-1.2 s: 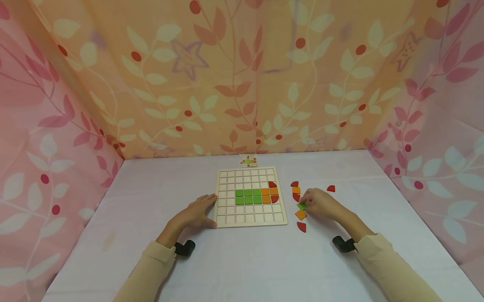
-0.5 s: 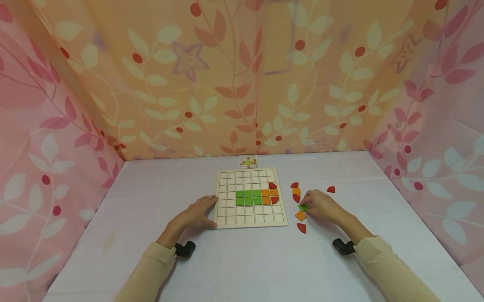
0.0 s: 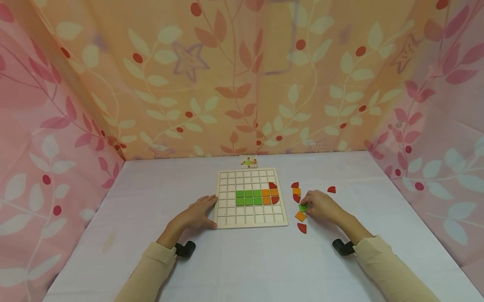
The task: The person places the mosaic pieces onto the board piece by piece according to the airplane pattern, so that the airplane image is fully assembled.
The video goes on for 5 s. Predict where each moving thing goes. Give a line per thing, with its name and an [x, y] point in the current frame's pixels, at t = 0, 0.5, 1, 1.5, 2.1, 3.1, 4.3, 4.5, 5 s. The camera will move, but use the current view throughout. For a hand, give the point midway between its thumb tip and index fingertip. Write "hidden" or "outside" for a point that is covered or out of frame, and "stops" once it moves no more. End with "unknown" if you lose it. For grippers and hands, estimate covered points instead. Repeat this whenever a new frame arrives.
green square tile: [302, 208] [302, 207] [302, 208] [287, 201] [268, 194] [236, 198] [231, 204] stops
right hand: [303, 211] [303, 210] [301, 209] [286, 202] [266, 196] [234, 200] [230, 203] [235, 201] [250, 194]

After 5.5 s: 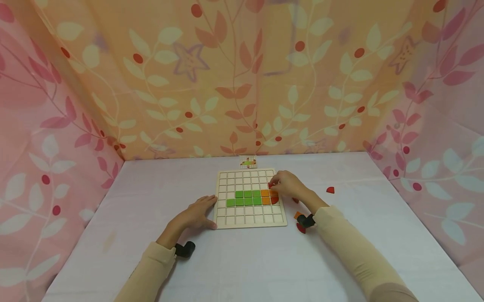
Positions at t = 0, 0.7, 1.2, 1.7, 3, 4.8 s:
red quarter-circle tile: hidden hidden [294, 184] [295, 185] [296, 184] [248, 185]
right hand: [270, 188] [289, 185] [293, 186] [296, 186] [297, 186] [246, 188]

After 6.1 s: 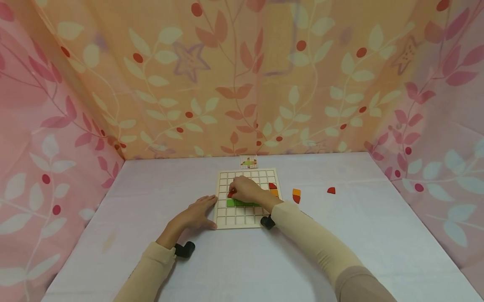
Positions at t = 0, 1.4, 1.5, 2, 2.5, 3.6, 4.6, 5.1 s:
right hand: [229, 196] [239, 191] [242, 191] [263, 186] [283, 186] [318, 186] [332, 193] [332, 193]

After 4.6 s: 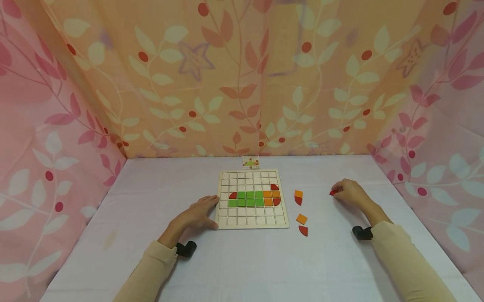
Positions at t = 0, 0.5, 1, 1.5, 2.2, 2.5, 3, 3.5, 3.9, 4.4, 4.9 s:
red quarter-circle tile: [334, 193] [333, 193] [333, 193] [321, 191] [284, 184] [269, 181] [254, 183] [243, 190] [235, 192] [225, 201] [224, 202]
right hand: [335, 195] [334, 195] [334, 195] [321, 193] [283, 187] [268, 183] [252, 186] [241, 192] [232, 195] [223, 202] [222, 205]

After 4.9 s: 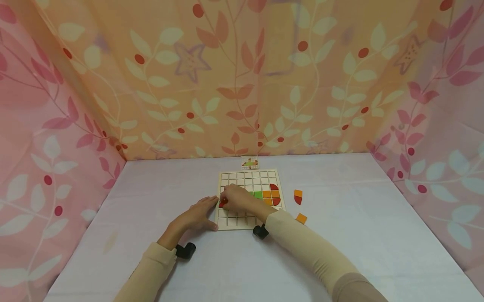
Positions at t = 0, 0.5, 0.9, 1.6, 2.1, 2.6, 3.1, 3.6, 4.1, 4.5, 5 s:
right hand: [221, 206] [221, 206] [221, 206] [235, 197] [258, 191] [279, 190] [295, 194] [302, 197] stops

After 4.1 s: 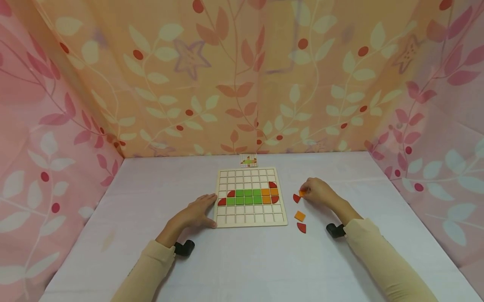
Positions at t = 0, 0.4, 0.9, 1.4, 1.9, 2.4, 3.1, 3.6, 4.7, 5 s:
orange square tile: [302, 193] [303, 193] [303, 193] [293, 187] [272, 183] [258, 184] [248, 186] stops
right hand: [303, 195] [302, 196] [302, 195] [291, 189] [271, 184] [255, 186] [246, 187] [245, 186] [254, 183] [268, 185]

